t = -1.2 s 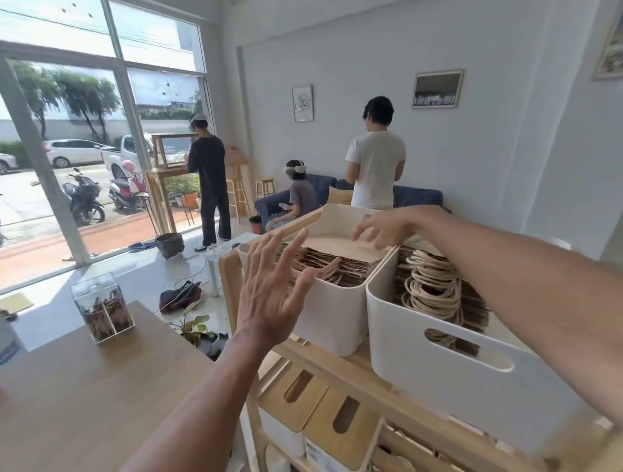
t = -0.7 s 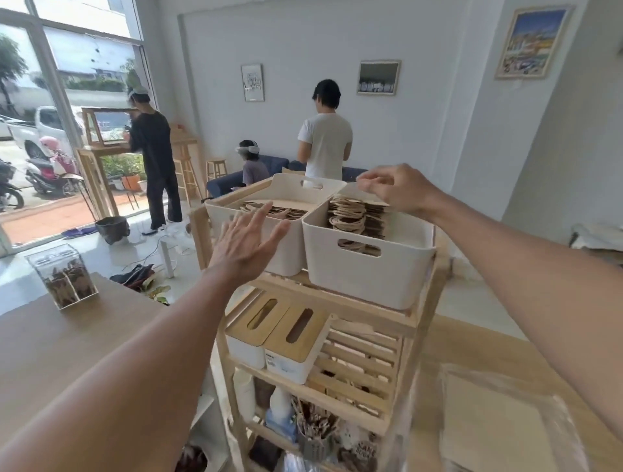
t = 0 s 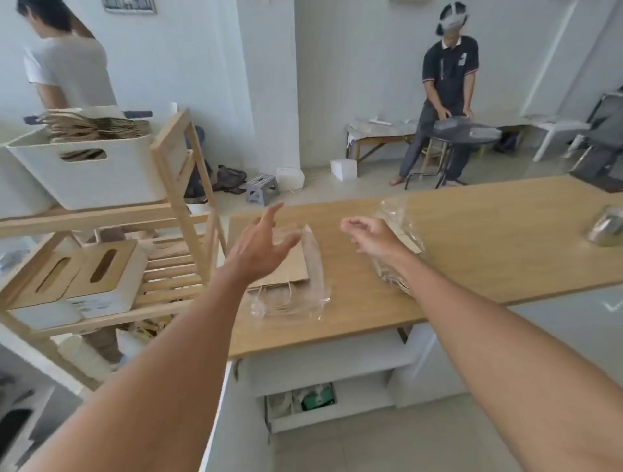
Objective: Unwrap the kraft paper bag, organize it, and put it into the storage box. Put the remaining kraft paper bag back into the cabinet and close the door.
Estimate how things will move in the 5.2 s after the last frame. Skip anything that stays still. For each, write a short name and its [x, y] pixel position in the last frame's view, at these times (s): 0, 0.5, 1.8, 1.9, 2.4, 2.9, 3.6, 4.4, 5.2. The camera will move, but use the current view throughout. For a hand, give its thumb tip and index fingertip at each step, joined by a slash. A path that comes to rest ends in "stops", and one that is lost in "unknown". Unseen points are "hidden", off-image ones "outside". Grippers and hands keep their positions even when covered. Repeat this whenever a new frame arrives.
thick bundle of small kraft bags in plastic: [401, 245] [401, 245] [405, 437] [402, 447] [371, 369] [367, 348] stops
flat pack of large kraft bags in plastic: [284, 270] [284, 270] [284, 270] [284, 270] [284, 270] [284, 270] [284, 270] [286, 275] [326, 448]
left hand: [300, 234]/[282, 203] [371, 253]/[362, 256] [389, 468]/[376, 458] outside/[371, 463] [357, 372]/[357, 376] [347, 336]/[336, 338] [276, 301]/[269, 301] [255, 291]/[255, 293] outside
right hand: [340, 225]/[337, 226] [425, 243]/[427, 248] [429, 437]/[426, 434] [424, 448]/[423, 446] [387, 362]/[387, 370] [382, 328]/[381, 332] [344, 292]/[341, 291] [311, 273]/[312, 269] [374, 461]/[371, 429]

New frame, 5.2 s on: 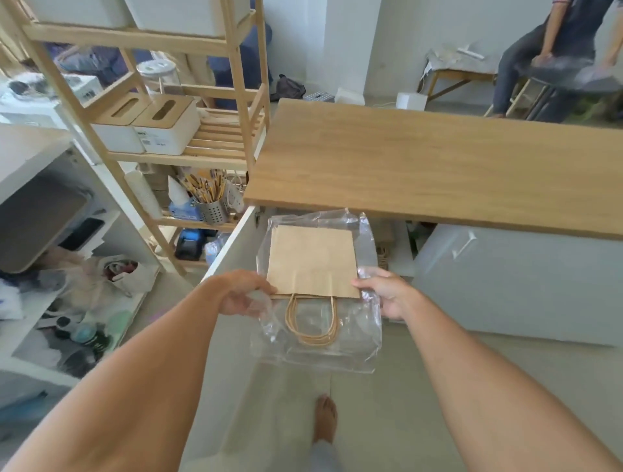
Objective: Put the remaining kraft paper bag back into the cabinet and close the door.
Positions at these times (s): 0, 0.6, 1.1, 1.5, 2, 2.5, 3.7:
flat pack of large kraft bags in plastic: [313, 275] [314, 261] [314, 238] [307, 237] [307, 237] [307, 237] hidden
white cabinet door: [232, 336] [232, 336] [232, 336] [232, 336] [192, 333] [243, 348] [369, 244]
left hand: [274, 297]/[275, 292] [288, 272]/[288, 269] [289, 239]/[281, 234] [283, 233]/[274, 225] [187, 304]/[189, 320] [245, 323]/[247, 330] [357, 225]/[356, 236]
right hand: [349, 288]/[355, 273] [341, 270]/[341, 265] [338, 248]/[346, 244] [329, 286]/[325, 283] [201, 441]/[191, 445] outside [458, 240]/[443, 246]

